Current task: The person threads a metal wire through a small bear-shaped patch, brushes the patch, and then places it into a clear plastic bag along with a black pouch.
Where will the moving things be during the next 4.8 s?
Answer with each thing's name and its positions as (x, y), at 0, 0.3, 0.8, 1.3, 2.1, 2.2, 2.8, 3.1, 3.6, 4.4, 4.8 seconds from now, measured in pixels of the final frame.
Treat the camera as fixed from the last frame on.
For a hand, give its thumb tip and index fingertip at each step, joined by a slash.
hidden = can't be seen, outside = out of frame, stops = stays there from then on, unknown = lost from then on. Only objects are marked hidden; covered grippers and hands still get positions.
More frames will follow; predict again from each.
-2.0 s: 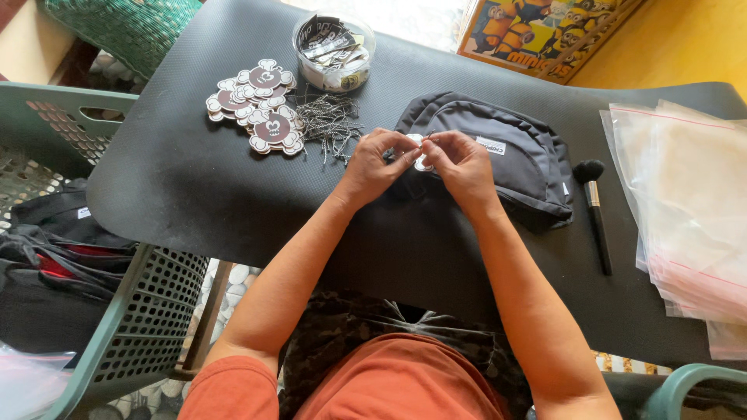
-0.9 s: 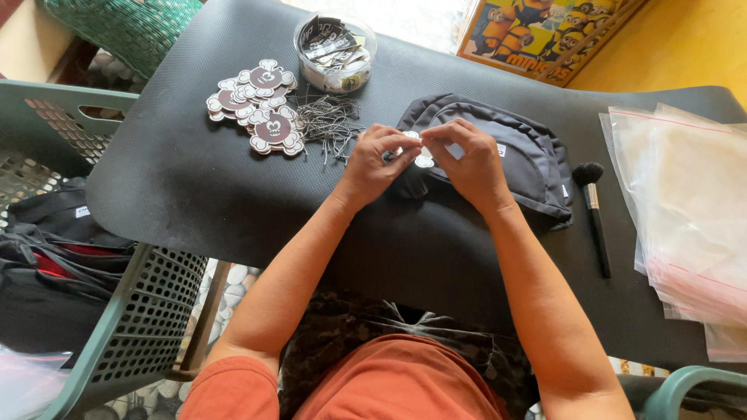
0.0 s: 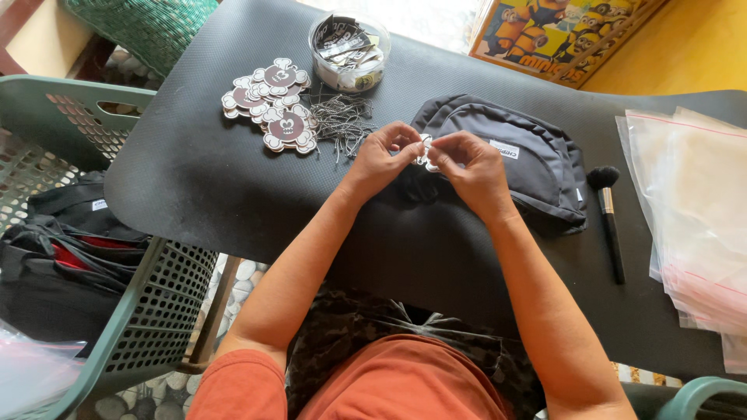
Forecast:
left hand: (426, 146)/(424, 139) (422, 147)/(420, 141) (427, 147)/(436, 142) (429, 144)/(438, 131) (419, 148)/(422, 141) stops
right hand: (427, 154)/(429, 145) (423, 160)/(425, 152) (433, 148)/(425, 130) (423, 150)/(416, 132) (432, 137)/(423, 132) (422, 143)/(421, 135) (426, 146)/(423, 135) (427, 141)/(429, 133) (431, 140)/(429, 135) (425, 139)/(425, 127) (433, 140)/(426, 131)

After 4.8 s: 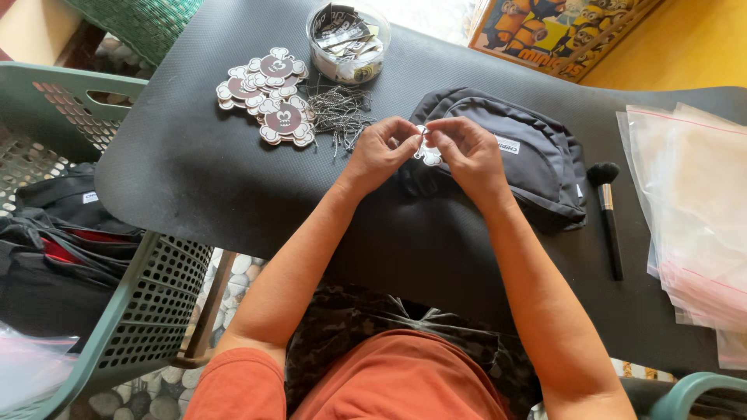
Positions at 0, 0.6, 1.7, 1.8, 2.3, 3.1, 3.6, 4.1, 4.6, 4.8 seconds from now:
right hand: (434, 134)/(427, 124) (424, 142)/(422, 132) (418, 148)/(418, 130) (419, 148)/(419, 131) (420, 142)/(422, 129) (427, 144)/(426, 133) (424, 147)/(421, 132) (430, 140)/(427, 133) stops

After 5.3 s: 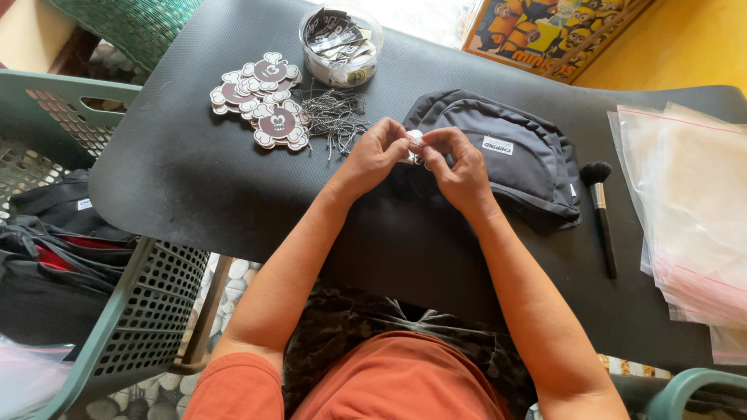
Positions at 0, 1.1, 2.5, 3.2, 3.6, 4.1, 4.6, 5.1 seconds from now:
brown and white bear-shaped tag: (417, 148) (422, 149) (479, 136) (474, 142) stops
black makeup brush: (602, 217) (602, 217) (602, 217) (602, 217) (598, 218) (627, 169) (550, 131) (588, 135)
left hand: (411, 141)/(412, 138) (417, 153)/(421, 136) (436, 187)/(423, 136) (459, 169)/(451, 130) (481, 177)/(487, 129) (480, 179)/(489, 133) (431, 145)/(426, 137) (443, 169)/(428, 143)
right hand: (424, 148)/(421, 138) (421, 151)/(423, 137) (495, 205)/(537, 174) (563, 207)/(577, 185) (595, 236)/(609, 226) (625, 213)/(639, 187) (551, 129)/(552, 119) (597, 149)/(596, 139)

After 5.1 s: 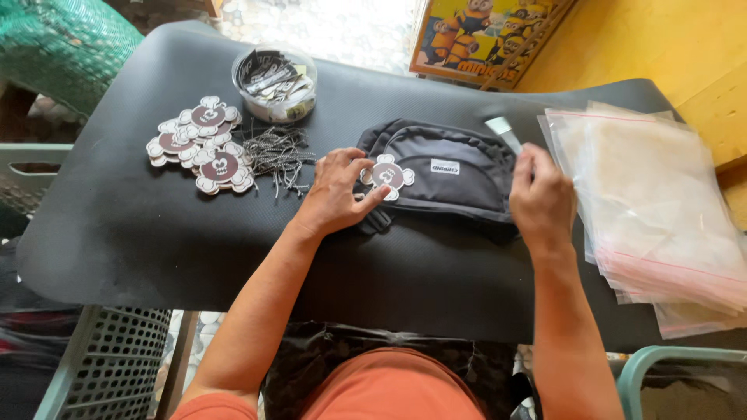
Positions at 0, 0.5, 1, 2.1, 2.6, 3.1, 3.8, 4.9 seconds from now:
black makeup brush: (515, 145) (528, 199) (518, 197) (440, 153) (511, 169) (502, 167) (444, 125) (560, 158)
left hand: (388, 193)/(372, 169) (388, 200)/(371, 170) (358, 174)/(355, 163) (365, 171)/(361, 171) (401, 154)/(384, 141) (409, 162)/(398, 150) (453, 175)/(413, 157) (437, 184)/(441, 162)
right hand: (523, 157)/(523, 147) (551, 224)/(544, 208) (540, 216)/(533, 203) (447, 154)/(443, 154) (530, 185)/(529, 179) (517, 187)/(518, 177) (447, 117)/(449, 123) (589, 160)/(582, 161)

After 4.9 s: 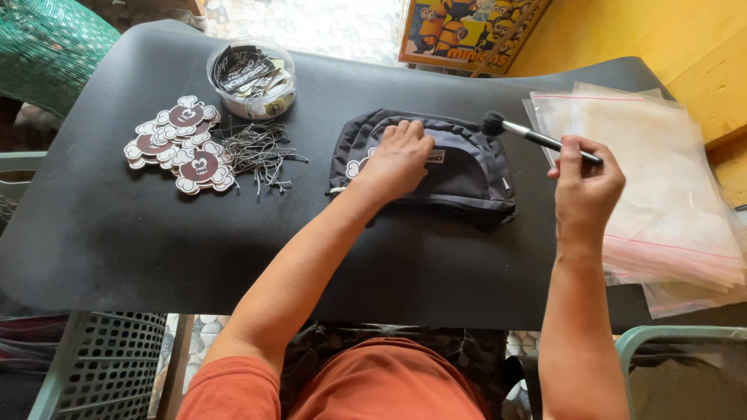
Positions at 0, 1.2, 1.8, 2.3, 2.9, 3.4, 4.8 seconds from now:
brown and white bear-shaped tag: (364, 167) (364, 167) (364, 167) (364, 167) (374, 180) hidden hidden
black zippered pouch: (424, 165) (421, 163) (421, 163) (421, 163) (432, 166) (472, 106) (405, 162)
black makeup brush: (542, 140) (469, 164) (500, 175) (544, 190) (531, 157) hidden (413, 172)
left hand: (422, 172)/(425, 151) (373, 213)/(363, 177) (372, 211)/(361, 180) (374, 217)/(362, 181) (380, 223)/(363, 180) (395, 193)/(392, 192) (373, 185)/(360, 170)
right hand: (570, 141)/(564, 142) (494, 174)/(487, 171) (526, 182)/(520, 176) (543, 228)/(547, 206) (506, 197)/(514, 174) (511, 132)/(550, 65) (445, 186)/(434, 172)

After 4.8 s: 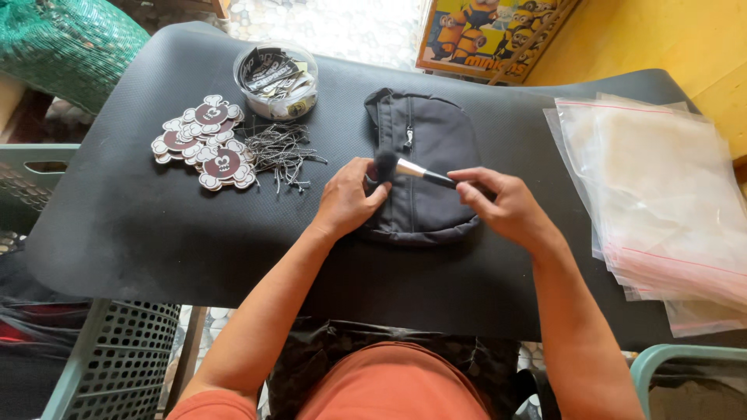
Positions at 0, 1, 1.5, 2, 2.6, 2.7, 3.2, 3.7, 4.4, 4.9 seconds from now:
brown and white bear-shaped tag: hidden hidden hidden hidden hidden hidden hidden hidden (418, 215) (466, 169)
black zippered pouch: (424, 167) (426, 165) (425, 165) (426, 166) (426, 164) (425, 163) (426, 167) (429, 166) (454, 160) (508, 156)
black makeup brush: (433, 177) (469, 183) (498, 228) (507, 169) (461, 111) (426, 165) (563, 196) (562, 193) (562, 193) hidden
left hand: (391, 189)/(379, 173) (379, 178)/(379, 161) (382, 179)/(378, 166) (381, 166)/(380, 164) (382, 165)/(380, 164) (379, 164)/(380, 167) (384, 173)/(378, 168) (359, 243)/(376, 206) (417, 190)/(422, 152) (451, 176)/(447, 154)
right hand: (464, 192)/(454, 178) (495, 187)/(487, 185) (534, 238)/(521, 235) (525, 173)/(515, 170) (480, 113)/(474, 115) (459, 168)/(450, 161) (577, 214)/(578, 197) (470, 257)/(470, 214) (500, 201)/(499, 180) (571, 173)/(585, 153)

